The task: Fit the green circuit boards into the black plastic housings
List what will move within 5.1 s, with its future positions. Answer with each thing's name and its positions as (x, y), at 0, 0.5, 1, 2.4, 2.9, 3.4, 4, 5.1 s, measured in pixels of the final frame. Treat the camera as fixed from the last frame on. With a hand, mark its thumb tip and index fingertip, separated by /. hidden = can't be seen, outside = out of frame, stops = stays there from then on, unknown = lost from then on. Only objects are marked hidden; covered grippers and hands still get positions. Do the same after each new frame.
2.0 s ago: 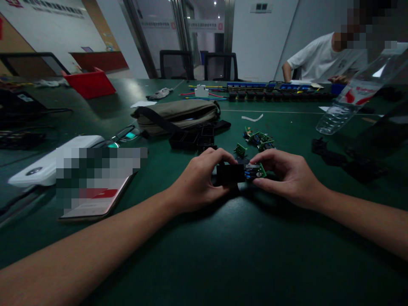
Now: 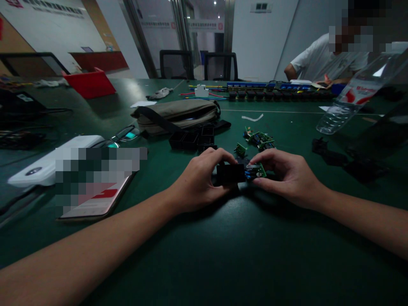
left hand: (234, 186)/(236, 166) (234, 187)/(236, 166) (234, 187)/(236, 166) (229, 181)/(230, 165) (225, 178)/(227, 162) (224, 181)/(228, 165) (226, 182)/(226, 166) (223, 182)/(223, 169)
right hand: (253, 183)/(250, 166) (253, 183)/(250, 167) (253, 182)/(249, 166) (255, 181)/(253, 164) (255, 182)/(256, 167) (255, 180)/(257, 161) (255, 183)/(265, 164) (254, 182)/(265, 165)

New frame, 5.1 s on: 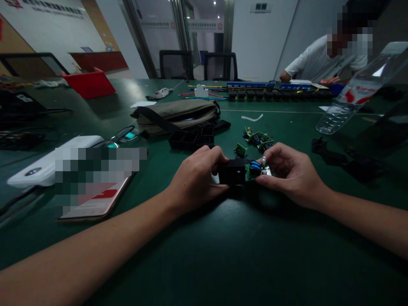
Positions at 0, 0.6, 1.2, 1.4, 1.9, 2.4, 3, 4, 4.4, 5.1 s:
black plastic housing: (231, 173) (230, 171) (229, 170) (230, 169) (231, 166) (224, 169) (229, 167) stops
left hand: (223, 182)/(223, 169) (225, 184)/(222, 167) (226, 181)/(224, 166) (228, 181)/(224, 165) (229, 182)/(226, 162) (232, 180)/(227, 161) (233, 179)/(231, 160) (232, 179)/(231, 159) (233, 179)/(229, 160) (229, 180)/(229, 162)
right hand: (254, 182)/(265, 165) (257, 178)/(267, 164) (256, 175)/(261, 162) (256, 175)/(260, 162) (256, 177)/(258, 163) stops

